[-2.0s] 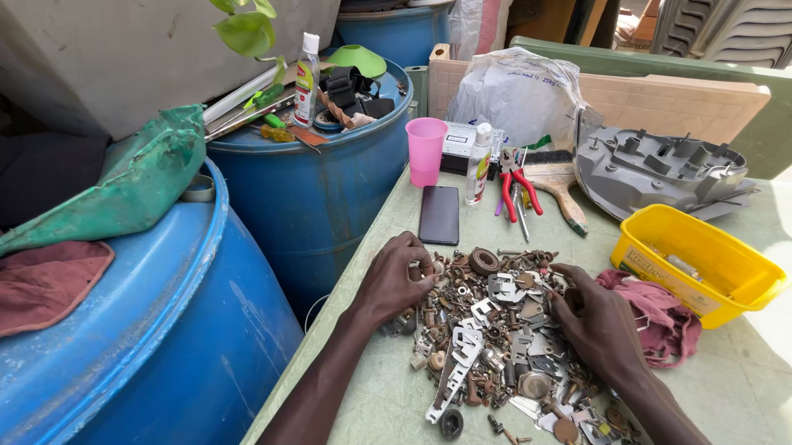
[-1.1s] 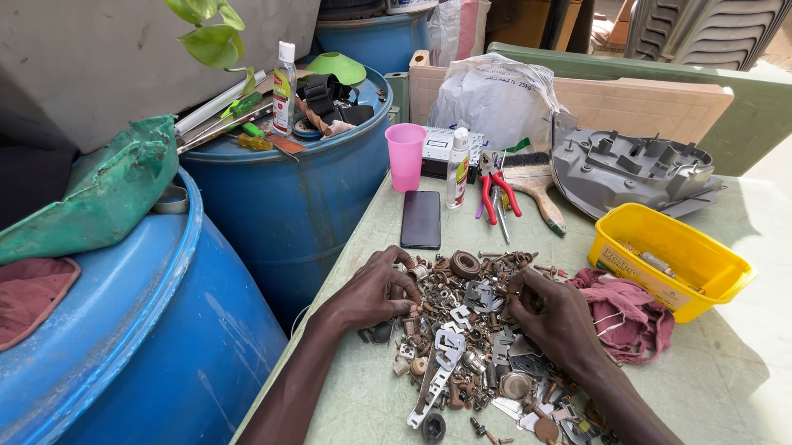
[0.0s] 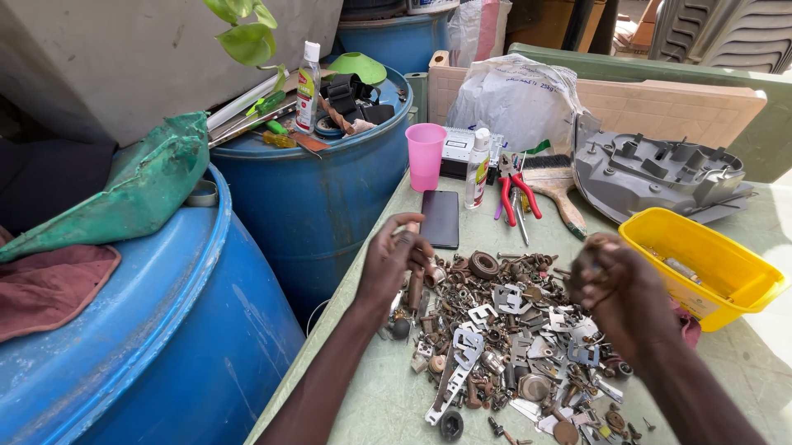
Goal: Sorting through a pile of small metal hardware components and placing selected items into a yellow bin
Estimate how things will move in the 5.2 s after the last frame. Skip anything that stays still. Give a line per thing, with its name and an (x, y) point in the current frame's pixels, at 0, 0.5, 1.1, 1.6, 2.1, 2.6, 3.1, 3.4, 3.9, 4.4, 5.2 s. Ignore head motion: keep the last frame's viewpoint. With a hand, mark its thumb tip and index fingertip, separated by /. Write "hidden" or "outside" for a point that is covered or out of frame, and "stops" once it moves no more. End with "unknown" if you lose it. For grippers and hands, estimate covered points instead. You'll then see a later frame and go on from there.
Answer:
left hand: (414, 231)/(424, 219) (406, 282)/(405, 276) (384, 245)/(377, 253) (381, 247)/(377, 253) (381, 251)/(382, 253) (396, 254)/(386, 268) (430, 279)/(429, 269) (420, 276)/(418, 265) (429, 282)/(439, 271) (446, 288)/(447, 285) (464, 275)/(474, 242)
right hand: (601, 251)/(592, 248) (726, 234)/(730, 230) (404, 322)/(400, 303) (390, 313)/(397, 312) (430, 252)/(429, 242) (477, 318)/(474, 310) (485, 310)/(461, 307) (450, 284)/(433, 276) (468, 268)/(464, 275) (512, 270)/(512, 276) (482, 261)/(467, 277)

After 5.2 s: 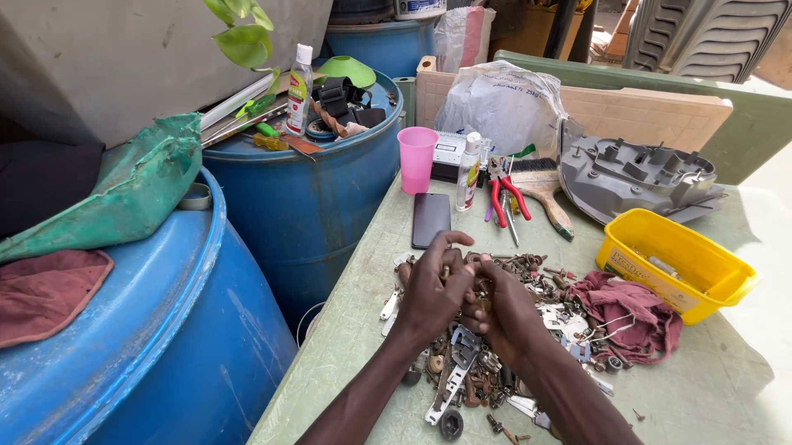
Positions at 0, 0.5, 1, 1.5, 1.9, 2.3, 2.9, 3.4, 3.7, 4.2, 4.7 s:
small round brass disc: hidden hidden (533, 296) (518, 298) (507, 291) (492, 286) (521, 259) hidden hidden hidden hidden
left hand: (465, 270)/(473, 238) (489, 273)/(494, 233) (517, 341)/(539, 321) (485, 309)/(485, 294) (499, 313)/(501, 256) (484, 303)/(489, 273) (482, 291)/(482, 268) (475, 293)/(476, 265) (462, 278)/(469, 261) (438, 290)/(457, 262) (437, 288)/(457, 265)
right hand: (479, 258)/(464, 273) (574, 227)/(579, 233) (674, 219)/(658, 218) (513, 302)/(530, 296) (503, 287)/(514, 297) (487, 285)/(489, 287) (517, 255)/(515, 256) (511, 267)/(505, 257) (526, 254)/(519, 251) (501, 303)/(486, 300) (498, 316)/(490, 311)

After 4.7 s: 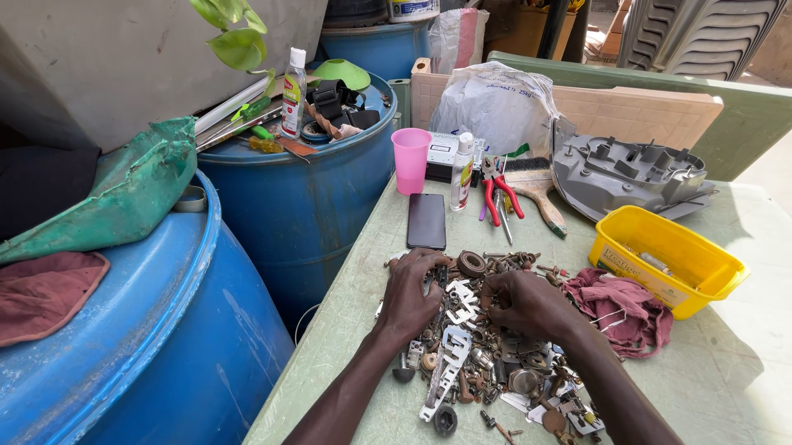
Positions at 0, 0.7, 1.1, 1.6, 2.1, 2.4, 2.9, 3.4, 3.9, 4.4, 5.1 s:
left hand: (431, 287)/(450, 264) (426, 284)/(438, 270) (436, 282)/(443, 262) (437, 281)/(443, 265) (439, 279)/(441, 273) (444, 281)/(446, 280) (450, 281)/(456, 276) (435, 263)/(453, 251) (430, 260)/(449, 250) (438, 266)/(452, 253) (537, 371)/(539, 353)
right hand: (492, 314)/(484, 309) (502, 342)/(500, 342) (506, 347)/(511, 355) (534, 298)/(530, 302) (556, 285)/(546, 290) (522, 285)/(521, 291) (509, 256)/(504, 255) (491, 270)/(485, 268) (515, 265)/(506, 269) (659, 206)/(645, 225) (547, 335)/(542, 317)

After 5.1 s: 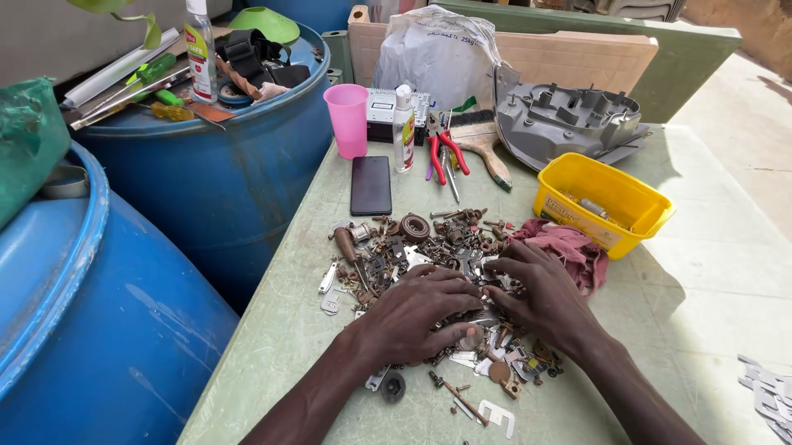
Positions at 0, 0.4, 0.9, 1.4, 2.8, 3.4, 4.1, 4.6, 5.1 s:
bunch of dark grey metal plates: hidden hidden hidden hidden hidden hidden hidden (480, 276) (548, 282)
left hand: (477, 329)/(481, 310) (463, 311)/(470, 295) (461, 293)/(476, 282) (477, 287)/(492, 285) (457, 268)/(479, 268) (470, 304)/(464, 298) (459, 275)/(463, 284) (468, 275)/(473, 278) (462, 281)/(474, 285)
right hand: (489, 290)/(484, 273) (509, 258)/(499, 255) (528, 274)/(538, 295) (514, 297)/(515, 287) (490, 301)/(477, 292) (504, 305)/(487, 290) (476, 293)/(477, 282) (495, 274)/(482, 291) (541, 252)/(530, 261)

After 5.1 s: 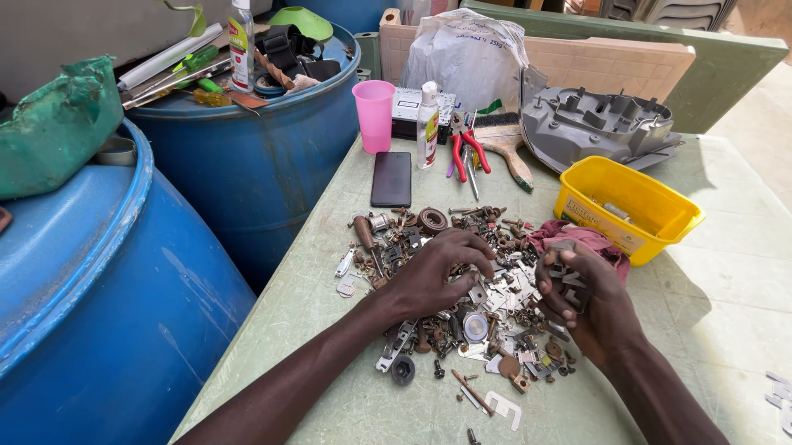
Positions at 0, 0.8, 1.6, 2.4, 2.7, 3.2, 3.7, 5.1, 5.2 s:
bunch of dark grey metal plates: (566, 282) hidden (591, 303) (574, 300) (571, 301) (563, 297) (585, 296) hidden hidden
left hand: (478, 276)/(490, 280) (459, 263)/(474, 266) (463, 277)/(461, 279) (456, 277)/(452, 281) (461, 298)/(448, 284) (500, 262)/(509, 229) (498, 280)/(493, 270) (519, 236)/(523, 242) (517, 234)/(521, 240)
right hand: (560, 251)/(548, 260) (507, 305)/(487, 290) (580, 256)/(589, 274) (565, 257)/(548, 260) (557, 255)/(539, 259) (546, 253)/(538, 268) (577, 254)/(554, 250) (514, 276)/(514, 273) (523, 273)/(523, 268)

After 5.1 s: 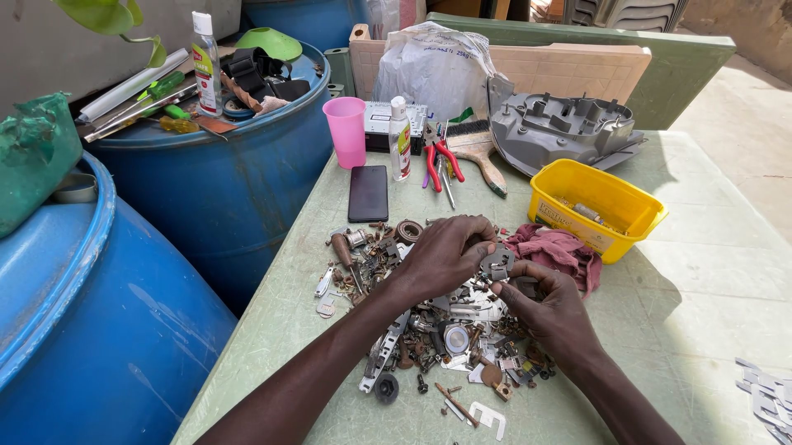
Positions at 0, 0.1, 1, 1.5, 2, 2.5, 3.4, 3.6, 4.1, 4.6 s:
grey notched metal plate: (496, 263) (494, 260) (498, 256) (502, 253) (486, 238) (530, 266) hidden hidden hidden hidden
left hand: (489, 246)/(493, 252) (487, 244)/(491, 249) (493, 245)/(498, 250) (495, 250)/(496, 248) (482, 235)/(482, 230) (506, 262)/(510, 247) (452, 276)/(460, 273) (499, 312)/(530, 298) (452, 262)/(452, 265) (490, 285)/(500, 277)
right hand: (488, 284)/(488, 281) (496, 281)/(497, 276) (500, 274)/(498, 280) (507, 270)/(504, 267) (507, 272)/(503, 270) (535, 260)/(538, 273) (585, 170)/(594, 163) (565, 200)/(564, 176) (498, 300)/(503, 289) (511, 279)/(516, 279)

